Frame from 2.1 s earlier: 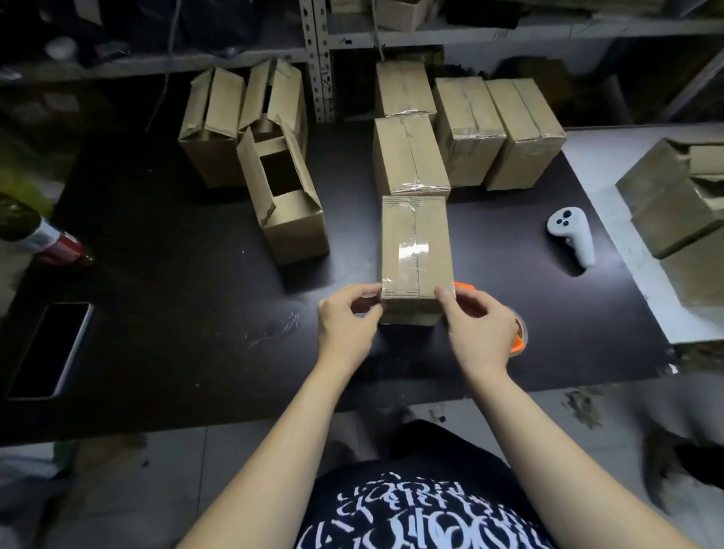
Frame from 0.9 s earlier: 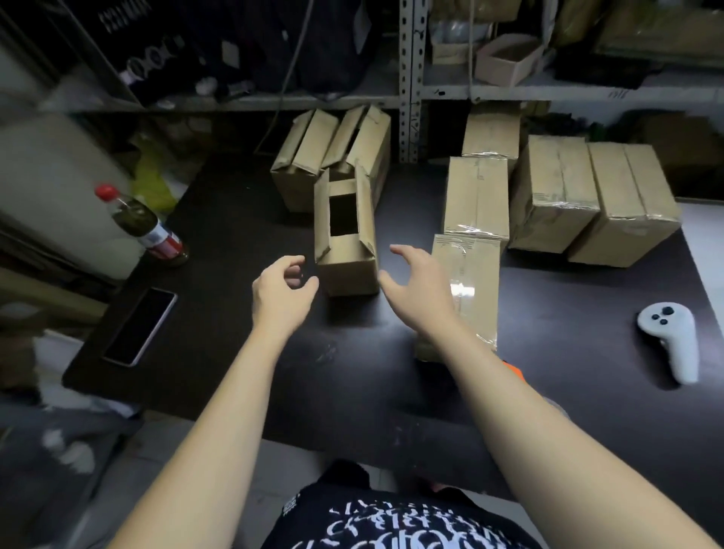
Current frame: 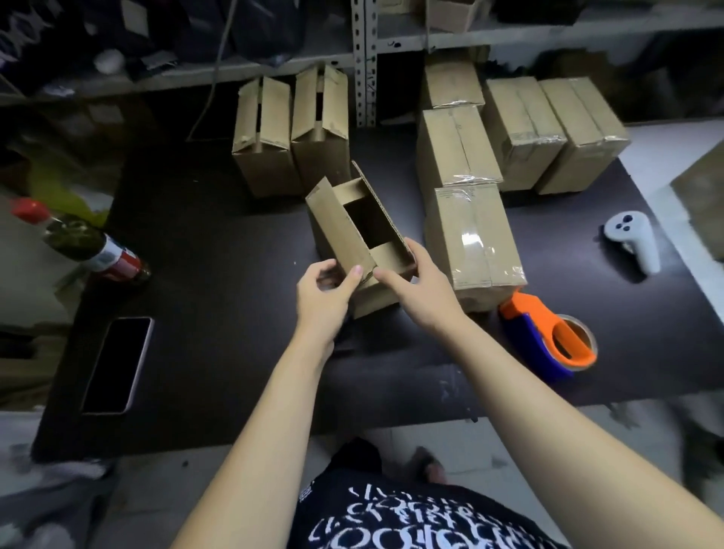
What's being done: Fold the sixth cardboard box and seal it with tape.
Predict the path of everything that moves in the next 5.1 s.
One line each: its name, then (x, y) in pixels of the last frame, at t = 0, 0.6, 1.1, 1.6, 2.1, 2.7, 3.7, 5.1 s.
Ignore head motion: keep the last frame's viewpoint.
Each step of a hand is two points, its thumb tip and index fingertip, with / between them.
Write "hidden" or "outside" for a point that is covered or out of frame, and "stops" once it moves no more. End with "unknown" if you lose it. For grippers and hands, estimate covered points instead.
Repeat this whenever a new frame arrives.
cardboard box with top flaps: (362, 243) (437, 345) (450, 357) (446, 368) (447, 368) (455, 371) (468, 369) (457, 389)
orange and blue tape dispenser: (547, 336) (547, 336) (547, 336) (547, 336) (547, 336) (550, 328) (550, 280) (496, 325)
left hand: (360, 266)/(339, 260) (417, 387)/(411, 373) (390, 340)/(374, 307) (382, 352)/(372, 342) (385, 346)/(368, 317) (406, 348)/(384, 328) (417, 342)/(395, 324) (417, 296)/(424, 297)
right hand: (376, 270)/(397, 237) (457, 391)/(490, 326) (488, 386)/(508, 331) (498, 372)/(496, 340) (493, 354)/(494, 339) (540, 345)/(543, 333) (559, 324)/(581, 323) (515, 401)/(546, 366)

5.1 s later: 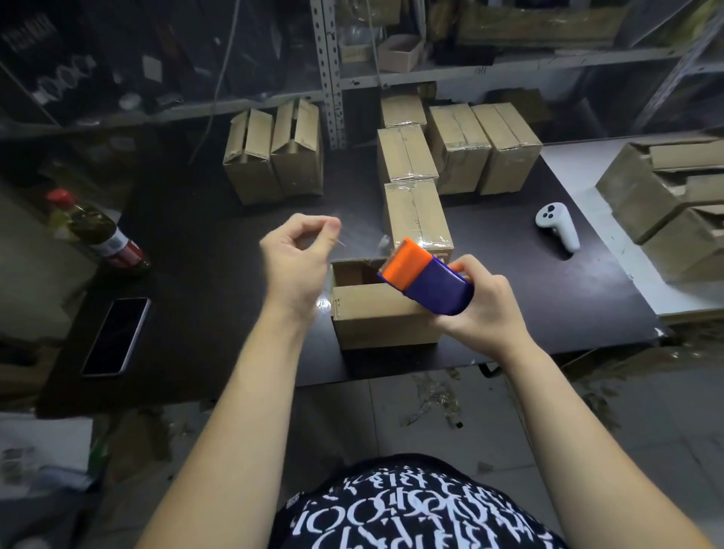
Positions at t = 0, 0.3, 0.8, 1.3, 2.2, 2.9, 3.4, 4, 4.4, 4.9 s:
orange and blue tape dispenser: (428, 278) (430, 277) (430, 268) (427, 253) (429, 248) (414, 271) (418, 266) (416, 263) (408, 269) (411, 270)
left hand: (339, 225)/(343, 224) (334, 236)/(334, 227) (354, 293)/(331, 248) (349, 293)/(331, 266) (352, 298)/(329, 262) (325, 274)/(330, 278) (358, 311)/(336, 288) (359, 320)/(340, 271) (360, 320)/(336, 273) (362, 322)/(329, 288)
right hand: (428, 317)/(445, 284) (432, 315)/(459, 271) (430, 293)/(444, 250) (426, 277)/(439, 239) (433, 241)/(440, 230) (414, 268)/(420, 251) (419, 264)/(424, 248) (416, 262)/(422, 243) (408, 267)/(413, 250) (410, 268)/(418, 251)

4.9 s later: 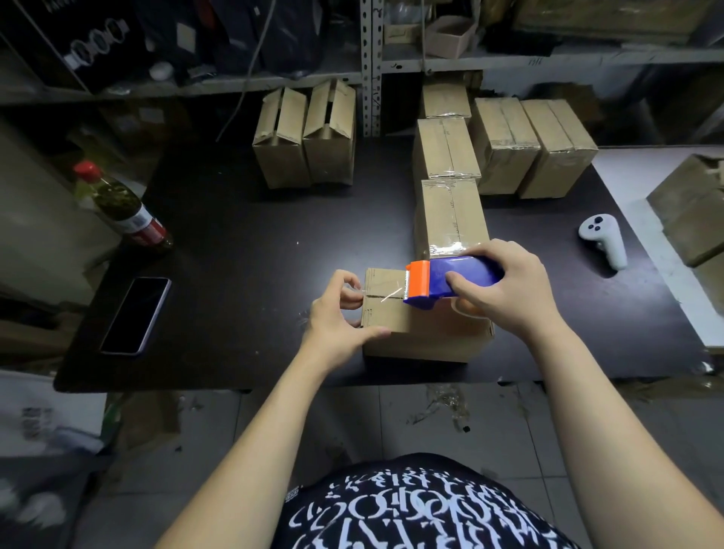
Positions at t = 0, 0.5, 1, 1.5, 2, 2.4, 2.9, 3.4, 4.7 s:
cardboard box with top flaps: (424, 320) (425, 325) (425, 325) (425, 325) (425, 325) (426, 324) (428, 322) (432, 318) (438, 305)
orange and blue tape dispenser: (451, 282) (451, 282) (451, 284) (444, 287) (443, 287) (443, 286) (446, 285) (464, 278) (523, 292)
left hand: (390, 330)/(359, 290) (359, 278)/(358, 287) (356, 292)/(356, 293) (350, 303)/(354, 305) (369, 317)/(351, 281) (394, 333)/(384, 275) (392, 326)/(385, 275) (394, 329)/(385, 278) (416, 299)/(422, 279)
right hand: (451, 279)/(459, 260) (454, 278)/(459, 260) (453, 282)/(456, 262) (445, 286)/(451, 264) (440, 285)/(449, 263) (439, 285)/(449, 258) (446, 279)/(445, 259) (469, 270)/(458, 251) (531, 295)/(527, 273)

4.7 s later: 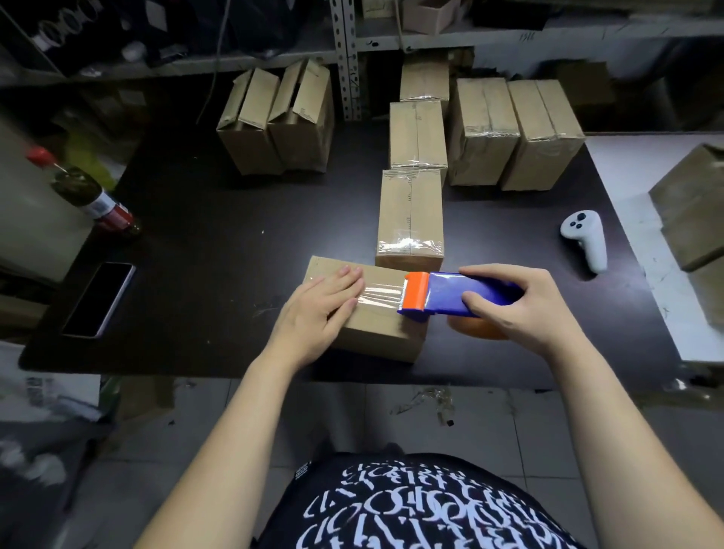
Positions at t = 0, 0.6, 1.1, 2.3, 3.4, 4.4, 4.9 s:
cardboard box with top flaps: (368, 308) (376, 306) (377, 306) (377, 315) (352, 331) (270, 345) (270, 345)
orange and blue tape dispenser: (458, 298) (490, 328) (485, 332) (473, 330) (472, 317) (373, 324) (363, 322)
left hand: (351, 299)/(362, 277) (351, 299)/(362, 278) (351, 297)/(363, 277) (350, 296)/(362, 278) (323, 312)/(304, 303) (296, 285)/(302, 289) (330, 256)/(339, 275)
right hand: (466, 301)/(463, 278) (507, 335)/(521, 343) (487, 333)/(488, 341) (463, 323)/(488, 342) (470, 328)/(470, 336) (367, 342)/(382, 335) (352, 345)/(378, 335)

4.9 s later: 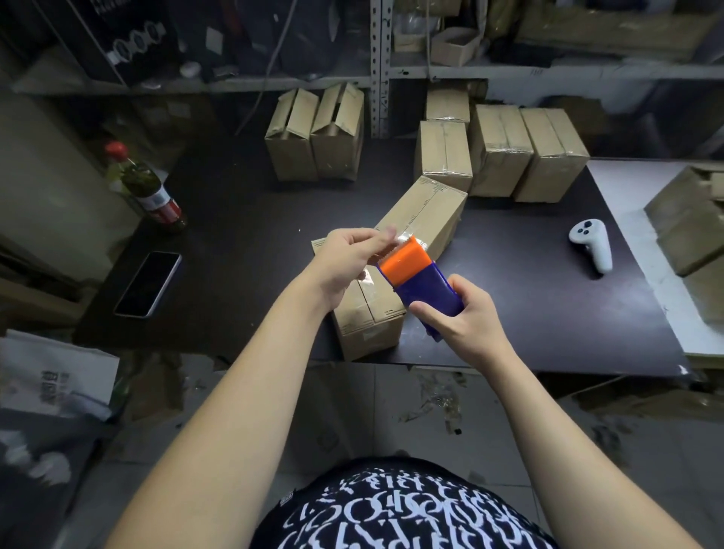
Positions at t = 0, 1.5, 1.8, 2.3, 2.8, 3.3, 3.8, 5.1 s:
cardboard box with top flaps: (364, 300) (364, 300) (364, 300) (364, 300) (364, 300) (364, 300) (364, 300) (343, 288)
orange and blue tape dispenser: (422, 285) (468, 308) (464, 306) (451, 306) stops
strip of clear tape: hidden (401, 257) (389, 266) (373, 282) (371, 310) (376, 323) (373, 326) (367, 326)
left hand: (396, 230)/(401, 247) (392, 241)/(389, 237) (383, 258)/(383, 252) (350, 265)/(342, 269) (327, 316)/(326, 313) (329, 323)/(326, 324) (335, 329)/(330, 330) (331, 339)/(333, 324)
right hand: (409, 308)/(429, 302) (453, 328)/(468, 331) (437, 308)/(447, 278) (395, 294)/(400, 294) (417, 290)/(416, 304) (413, 288)/(415, 302) (406, 299)/(406, 311) (395, 328)/(397, 303)

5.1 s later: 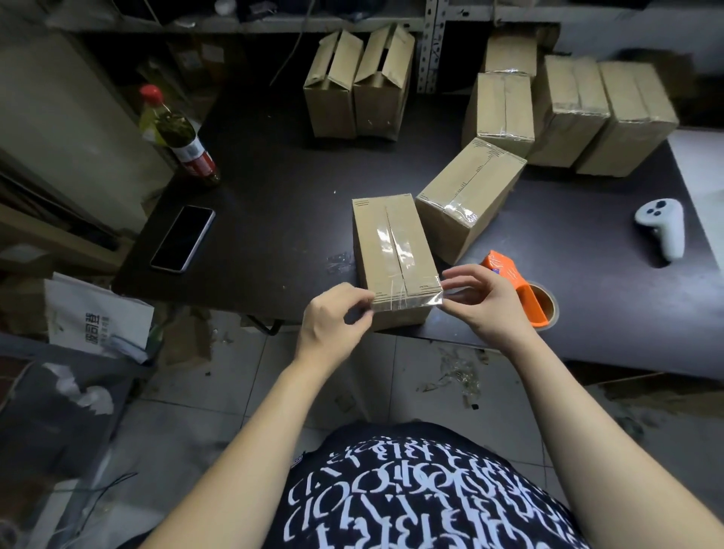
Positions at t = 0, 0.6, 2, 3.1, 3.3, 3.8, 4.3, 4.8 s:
cardboard box with top flaps: (395, 259) (387, 254) (383, 249) (363, 250) (358, 255) (356, 251) (389, 244) (396, 244)
strip of clear tape: (407, 300) (394, 296) (420, 280) hidden hidden hidden hidden hidden
left hand: (368, 310)/(372, 295) (358, 299)/(360, 299) (391, 306)/(391, 294) (318, 256)/(317, 257) (321, 280)/(306, 271) (332, 282)/(312, 269) (392, 276)/(372, 253) (378, 257)/(375, 245)
right hand: (437, 304)/(441, 277) (424, 300)/(423, 298) (441, 280)/(444, 271) (417, 270)/(430, 257) (414, 249)/(437, 245) (367, 286)/(388, 252) (494, 302)/(512, 294) (500, 304)/(524, 302)

